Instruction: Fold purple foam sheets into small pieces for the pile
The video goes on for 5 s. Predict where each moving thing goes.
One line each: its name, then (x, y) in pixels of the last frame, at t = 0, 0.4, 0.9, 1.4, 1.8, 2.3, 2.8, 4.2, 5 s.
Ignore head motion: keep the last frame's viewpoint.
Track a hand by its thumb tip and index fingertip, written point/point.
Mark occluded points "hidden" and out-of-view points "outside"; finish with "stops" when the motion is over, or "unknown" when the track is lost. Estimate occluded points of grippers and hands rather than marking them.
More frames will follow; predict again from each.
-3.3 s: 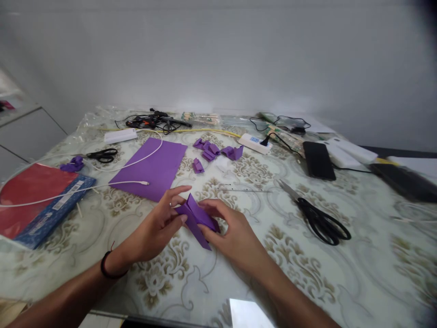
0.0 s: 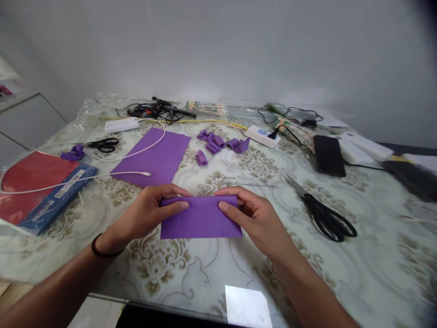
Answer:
small purple foam sheet: (201, 216) (201, 216) (201, 218) (198, 236) (196, 242) (201, 224) (203, 224) (203, 225) (199, 236)
left hand: (189, 204)/(191, 200) (191, 209)/(193, 197) (191, 213)/(194, 200) (198, 227)/(197, 226) (200, 231)/(190, 238) (191, 214)/(191, 215) (190, 206)/(186, 217) (187, 204)/(191, 215) (193, 222)/(188, 228)
right hand: (217, 204)/(213, 197) (217, 204)/(213, 197) (215, 205)/(212, 199) (205, 220)/(197, 212) (204, 220)/(197, 218) (211, 212)/(209, 207) (212, 210)/(208, 205) (212, 212)/(206, 205) (204, 219)/(197, 214)

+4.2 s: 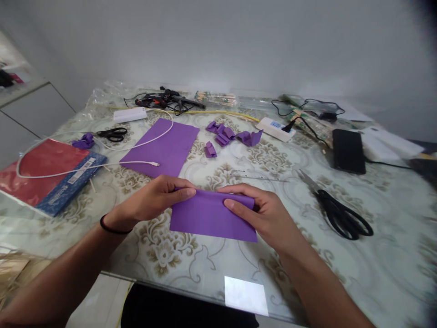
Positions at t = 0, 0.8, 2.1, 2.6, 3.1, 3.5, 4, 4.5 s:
small purple foam sheet: (212, 214) (209, 224) (201, 224) (208, 218) (211, 216) (212, 217) (212, 223) (211, 227)
left hand: (197, 192)/(200, 204) (203, 211)/(197, 217) (201, 214)/(190, 222) (201, 205)/(198, 216) (198, 201)/(207, 204) (193, 202)/(209, 205) (193, 205)/(210, 210) (193, 210)/(211, 215)
right hand: (222, 201)/(215, 195) (214, 208)/(206, 203) (219, 206)/(208, 200) (228, 201)/(217, 196) (231, 199)/(222, 194) (234, 199)/(223, 187) (235, 202)/(223, 202) (234, 204)/(220, 199)

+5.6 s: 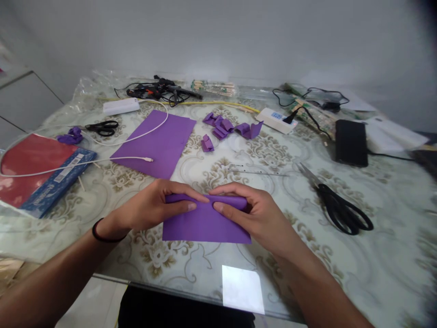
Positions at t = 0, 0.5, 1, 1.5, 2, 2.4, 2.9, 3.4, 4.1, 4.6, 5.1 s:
small purple foam sheet: (206, 219) (204, 215) (203, 225) (204, 225) (204, 225) (199, 236) (204, 234) (199, 239) (187, 219) (196, 230) (200, 233)
left hand: (198, 207)/(210, 203) (197, 199)/(199, 187) (196, 204)/(200, 185) (199, 205)/(200, 188) (198, 202)/(198, 192) (195, 217)/(191, 221) (194, 211)/(196, 221) (197, 222)/(191, 231) (192, 208)/(179, 218) (199, 213)/(192, 223) (197, 212)/(190, 222)
right hand: (211, 204)/(206, 197) (211, 200)/(209, 195) (200, 219)/(215, 227) (201, 213)/(212, 225) (201, 214)/(209, 224) (199, 221)/(202, 229) (206, 219)/(205, 222) (200, 224)/(200, 228) (233, 199)/(239, 211) (212, 207)/(216, 219) (207, 211)/(207, 221)

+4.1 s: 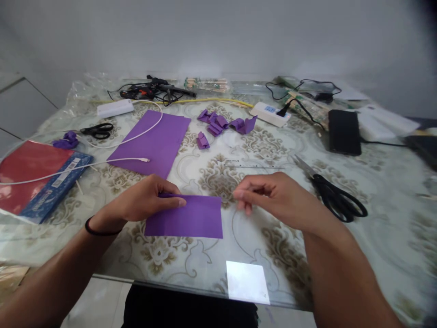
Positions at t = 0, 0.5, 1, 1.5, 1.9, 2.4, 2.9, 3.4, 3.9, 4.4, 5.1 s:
small purple foam sheet: (184, 216) (194, 226) (197, 229) (207, 220) (206, 219) (202, 223) (199, 225) (185, 209) (199, 218) (203, 219) (202, 211)
left hand: (188, 205)/(177, 215) (195, 210)/(190, 219) (194, 209)/(188, 219) (182, 196)/(176, 208) (188, 198)/(188, 201) (193, 201)/(196, 201) (196, 207)/(201, 210) (182, 189)/(182, 196) (195, 206)/(198, 210) (177, 204)/(180, 207) (191, 195)/(195, 187)
right hand: (228, 194)/(234, 205) (208, 202)/(212, 214) (203, 207)/(204, 216) (216, 197)/(219, 208) (213, 197)/(219, 207) (210, 200)/(214, 210) (206, 210)/(206, 216) (233, 186)/(237, 190) (205, 209)/(203, 213) (215, 207)/(214, 209) (207, 199)/(208, 196)

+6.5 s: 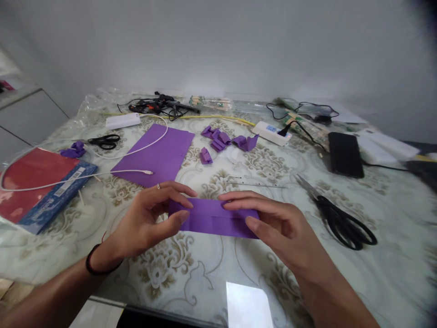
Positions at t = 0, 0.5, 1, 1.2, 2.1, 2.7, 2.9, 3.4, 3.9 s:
small purple foam sheet: (213, 218) (204, 230) (204, 225) (204, 223) (204, 235) (199, 217) (204, 224) (208, 226) (213, 221)
left hand: (187, 212)/(191, 212) (198, 230)/(196, 235) (199, 231)/(196, 236) (196, 226)/(193, 232) (201, 228)/(205, 236) (194, 212)/(192, 220) (202, 222)/(206, 228) (182, 220)/(187, 225) (201, 220)/(197, 217)
right hand: (235, 215)/(223, 211) (213, 223)/(210, 195) (210, 228)/(201, 200) (219, 220)/(209, 198) (212, 227)/(211, 235) (237, 209)/(233, 210) (212, 220)/(209, 226) (221, 221)/(218, 229) (222, 214)/(223, 221)

